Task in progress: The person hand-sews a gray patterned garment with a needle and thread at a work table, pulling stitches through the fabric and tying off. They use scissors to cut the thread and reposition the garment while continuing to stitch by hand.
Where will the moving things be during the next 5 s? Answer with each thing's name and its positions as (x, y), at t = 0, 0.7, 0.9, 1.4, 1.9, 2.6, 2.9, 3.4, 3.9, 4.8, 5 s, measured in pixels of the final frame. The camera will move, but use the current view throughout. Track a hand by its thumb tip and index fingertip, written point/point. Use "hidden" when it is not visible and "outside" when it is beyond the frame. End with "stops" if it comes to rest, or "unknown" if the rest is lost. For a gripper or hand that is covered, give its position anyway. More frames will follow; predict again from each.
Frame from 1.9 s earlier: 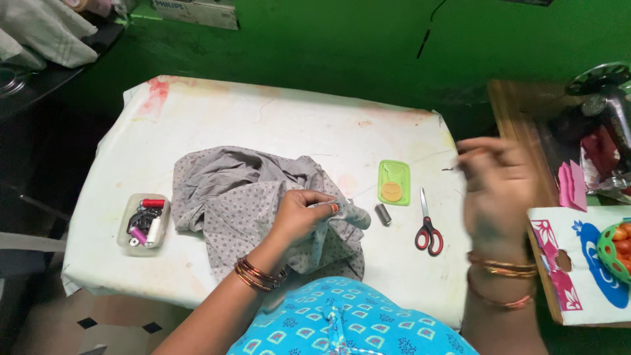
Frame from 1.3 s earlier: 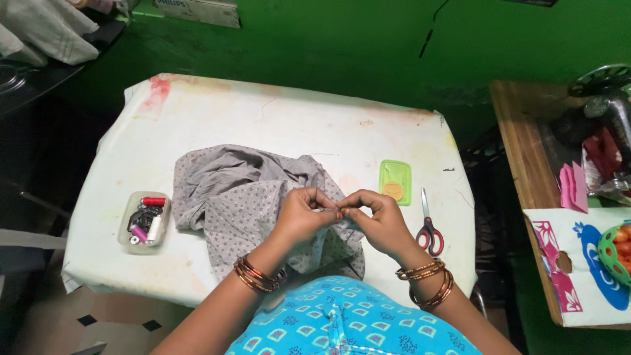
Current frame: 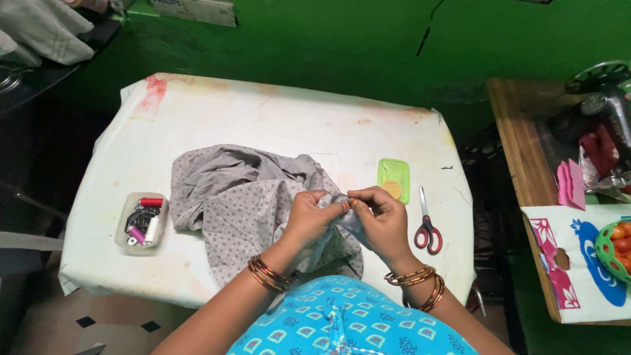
sewing needle with thread: (348, 199) (349, 205) (346, 205) (343, 205) (342, 201) (345, 199) (351, 182) (371, 159) (349, 182) (347, 192) (343, 190)
left hand: (345, 206)/(347, 202) (339, 202)/(339, 199) (338, 202)/(338, 198) (337, 204)/(333, 202) (339, 205)/(332, 199) (334, 215)/(334, 207) (336, 216)/(336, 211) (339, 211)/(344, 210) (345, 211)/(355, 210) (345, 214)/(351, 208) (346, 212)/(350, 207)
right hand: (354, 202)/(349, 196) (354, 212)/(355, 209) (353, 212)/(353, 208) (349, 213)/(349, 208) (342, 209)/(349, 202) (348, 199)/(339, 200) (358, 170)/(354, 177) (389, 152)/(383, 151) (361, 172)/(357, 172) (347, 184)/(345, 182) (345, 186)/(343, 185)

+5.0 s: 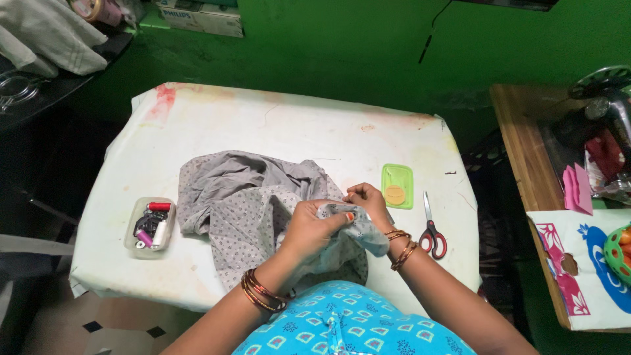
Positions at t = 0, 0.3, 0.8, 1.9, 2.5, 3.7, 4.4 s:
right hand: (349, 192)/(347, 191) (332, 214)/(333, 205) (348, 220)/(352, 216) (350, 220)/(357, 216) (348, 219)/(356, 217) (349, 221)/(356, 219) (350, 224)/(355, 222)

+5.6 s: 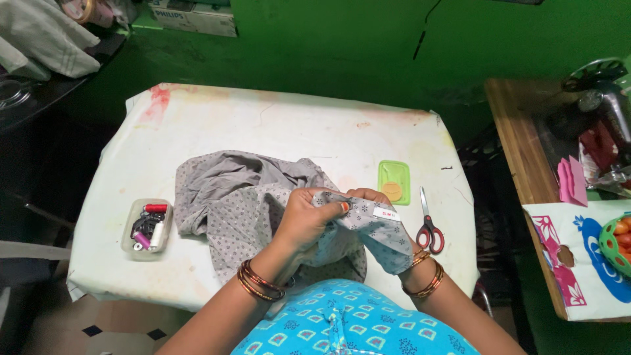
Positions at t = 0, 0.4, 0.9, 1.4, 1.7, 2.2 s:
sewing needle with thread: hidden hidden (352, 191) (344, 175) (348, 172) (436, 177)
left hand: (346, 207)/(349, 204) (343, 207)/(348, 202) (343, 203)/(347, 199) (341, 178)/(345, 175) (340, 170)/(345, 165) (290, 146)/(293, 141)
right hand: (349, 214)/(350, 208) (350, 207)/(351, 204) (360, 197)/(361, 188) (353, 185)/(352, 174) (362, 176)/(356, 174) (465, 180)/(465, 180)

